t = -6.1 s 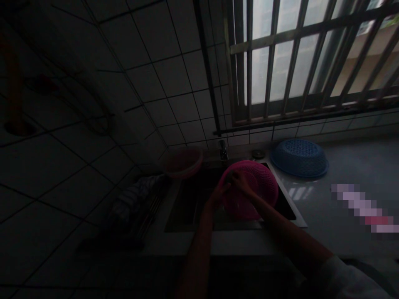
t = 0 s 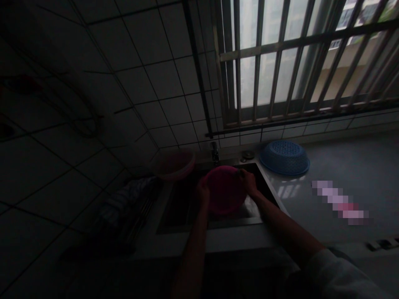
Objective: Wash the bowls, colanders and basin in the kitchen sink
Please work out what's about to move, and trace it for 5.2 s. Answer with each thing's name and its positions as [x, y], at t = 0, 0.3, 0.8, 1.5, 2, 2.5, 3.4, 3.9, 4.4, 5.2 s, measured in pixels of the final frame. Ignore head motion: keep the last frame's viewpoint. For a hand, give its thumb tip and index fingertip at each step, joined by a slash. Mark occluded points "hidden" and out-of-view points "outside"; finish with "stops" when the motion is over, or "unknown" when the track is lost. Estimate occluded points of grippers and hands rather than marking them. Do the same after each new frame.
bright pink plastic colander: [223, 191] [224, 197] [225, 198] [224, 196] [223, 191] [223, 194] [226, 199] [227, 198] [224, 195] [226, 198]
grey-green dishcloth: [241, 175] [223, 176] [221, 176] [224, 176] [236, 172] [236, 173] [224, 176] [222, 178] [236, 173] [226, 177]
left hand: [205, 182]/[205, 177] [214, 183]/[218, 177] [216, 183]/[220, 177] [211, 184]/[215, 179] [208, 180]/[205, 172] [207, 183]/[209, 177] [214, 185]/[218, 180] [218, 183]/[219, 176] [208, 184]/[211, 178] [215, 185]/[220, 180]
right hand: [241, 176]/[237, 173] [229, 179]/[223, 177] [228, 181]/[222, 179] [229, 179]/[223, 177] [237, 175]/[232, 173] [236, 176]/[230, 171] [229, 180]/[223, 179] [229, 181]/[223, 180] [236, 177]/[231, 176] [227, 182]/[224, 180]

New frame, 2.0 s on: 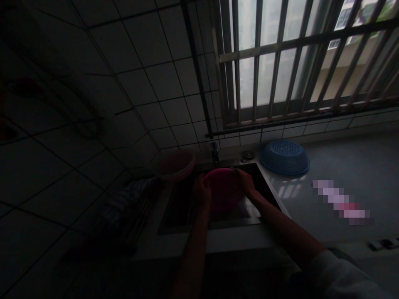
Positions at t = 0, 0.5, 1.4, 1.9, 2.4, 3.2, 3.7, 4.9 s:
bright pink plastic colander: [223, 191] [223, 194] [226, 199] [227, 198] [224, 195] [226, 198] [220, 191] [224, 196]
grey-green dishcloth: [236, 172] [236, 173] [224, 176] [222, 178] [236, 173] [226, 177] [238, 173] [238, 178]
left hand: [208, 181]/[204, 172] [207, 183]/[209, 177] [214, 185]/[218, 180] [217, 183]/[219, 176] [208, 184]/[211, 178] [215, 185]/[220, 180] [200, 183]/[202, 179] [207, 185]/[209, 179]
right hand: [237, 175]/[232, 173] [235, 176]/[230, 171] [229, 180]/[223, 179] [229, 181]/[223, 181] [236, 177]/[231, 176] [227, 182]/[224, 180] [234, 178]/[235, 176] [237, 183]/[236, 181]

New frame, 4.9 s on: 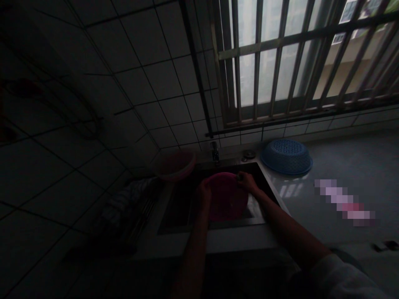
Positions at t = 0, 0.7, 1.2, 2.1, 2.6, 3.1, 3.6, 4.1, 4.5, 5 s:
bright pink plastic colander: [224, 196] [223, 195] [220, 191] [220, 192] [219, 193] [227, 187] [223, 191] [225, 192] [221, 196] [224, 193]
grey-green dishcloth: [239, 178] [239, 178] [237, 174] [223, 189] [241, 170] [229, 176] [219, 181] [220, 181] [219, 181] [222, 178]
right hand: [238, 183]/[236, 181] [237, 180]/[237, 180] [234, 178]/[236, 178] [221, 197]/[222, 193] [246, 161]/[241, 163] unknown

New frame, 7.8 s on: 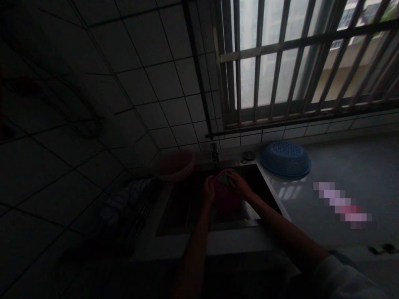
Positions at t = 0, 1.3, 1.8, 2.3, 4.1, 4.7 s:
left hand: [212, 178]/[216, 178] [207, 174]/[214, 186] [208, 173]/[212, 187] [212, 177]/[215, 179] [206, 175]/[213, 183] [209, 173]/[215, 184]
right hand: [229, 180]/[224, 175] [215, 199]/[207, 198] [218, 194]/[211, 189] [224, 184]/[222, 176] [217, 196]/[211, 191] [217, 195]/[210, 190]

